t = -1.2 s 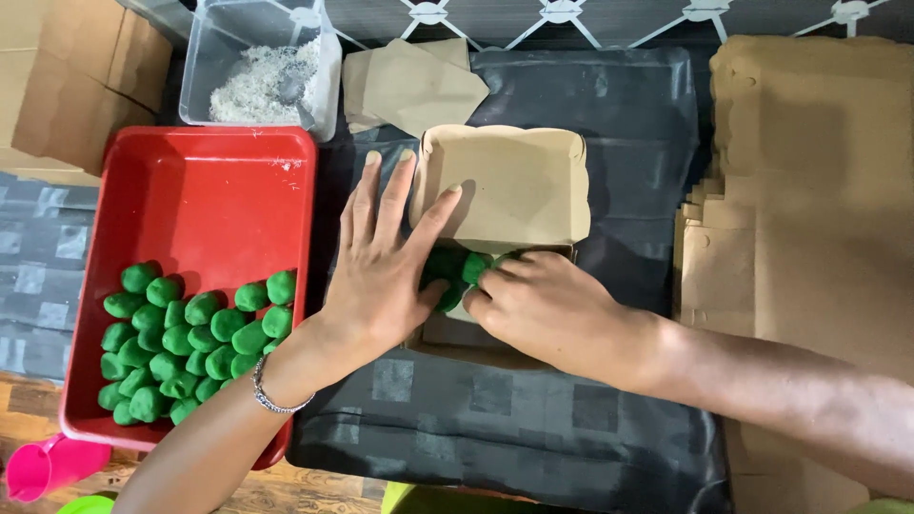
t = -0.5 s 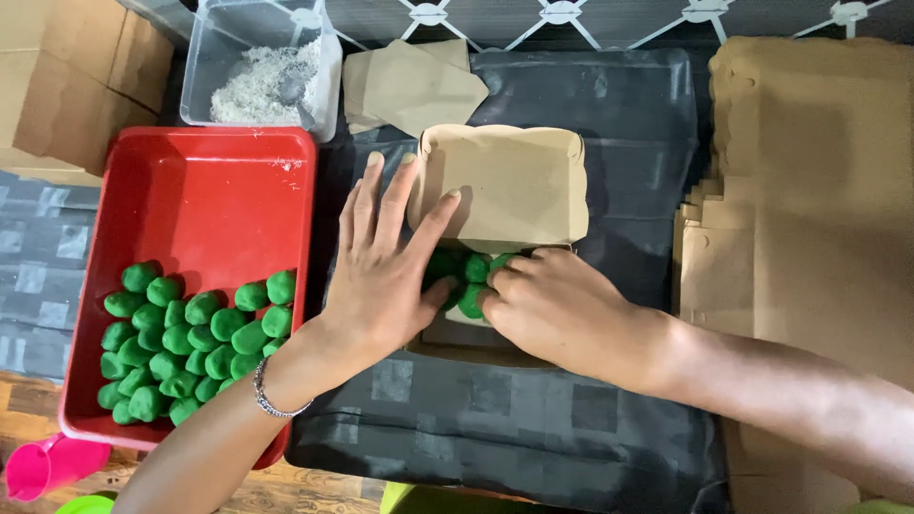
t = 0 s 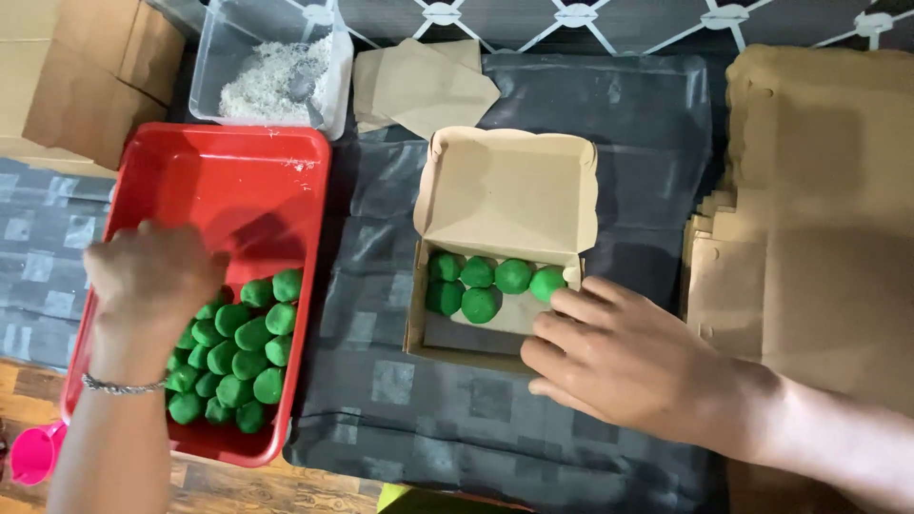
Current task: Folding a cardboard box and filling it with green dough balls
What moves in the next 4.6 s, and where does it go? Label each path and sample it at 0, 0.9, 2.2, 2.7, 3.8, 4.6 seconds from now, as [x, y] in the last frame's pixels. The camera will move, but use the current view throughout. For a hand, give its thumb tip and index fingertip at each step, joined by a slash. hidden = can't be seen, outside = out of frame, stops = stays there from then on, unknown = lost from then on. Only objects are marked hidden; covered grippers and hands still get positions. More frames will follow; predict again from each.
green dough ball: [229, 264] [365, 214] [517, 300] hidden hidden [511, 308]
left hand: [237, 259]/[185, 284] [366, 221]/[370, 191] [469, 280]/[512, 177] [472, 311]/[516, 194] [344, 200]/[322, 137] [168, 279]/[132, 289]
right hand: [530, 383]/[557, 358] [507, 305]/[507, 274] [512, 314]/[527, 295] [536, 281]/[520, 305] [544, 293]/[541, 314] [496, 355]/[538, 325]

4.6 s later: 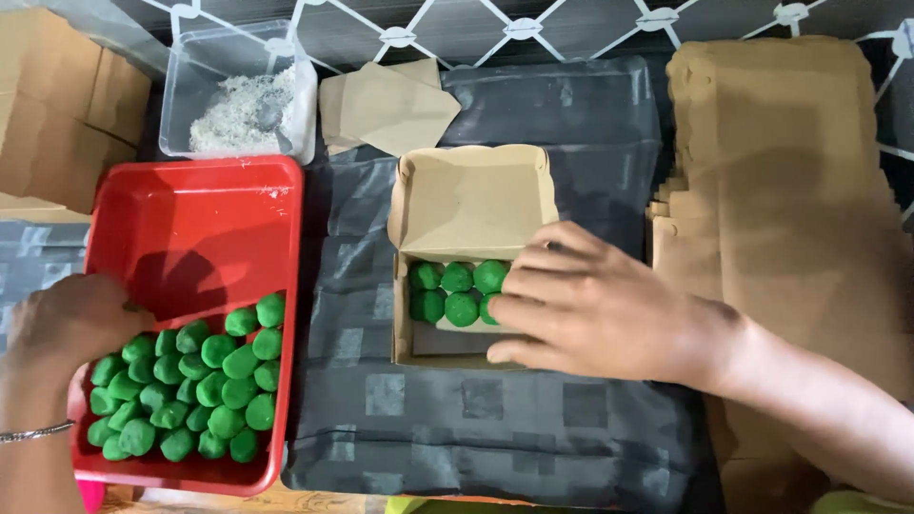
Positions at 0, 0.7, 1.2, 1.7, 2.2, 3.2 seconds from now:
left hand: [155, 315]/[119, 328] [522, 269]/[496, 225] [488, 316]/[512, 236] [482, 304]/[484, 267] [484, 303]/[484, 274] [448, 427]/[429, 317]
right hand: [482, 350]/[518, 317] [510, 284]/[502, 252] [541, 298]/[527, 299] [543, 301]/[536, 313] [545, 300]/[545, 323] [546, 341]/[574, 326]

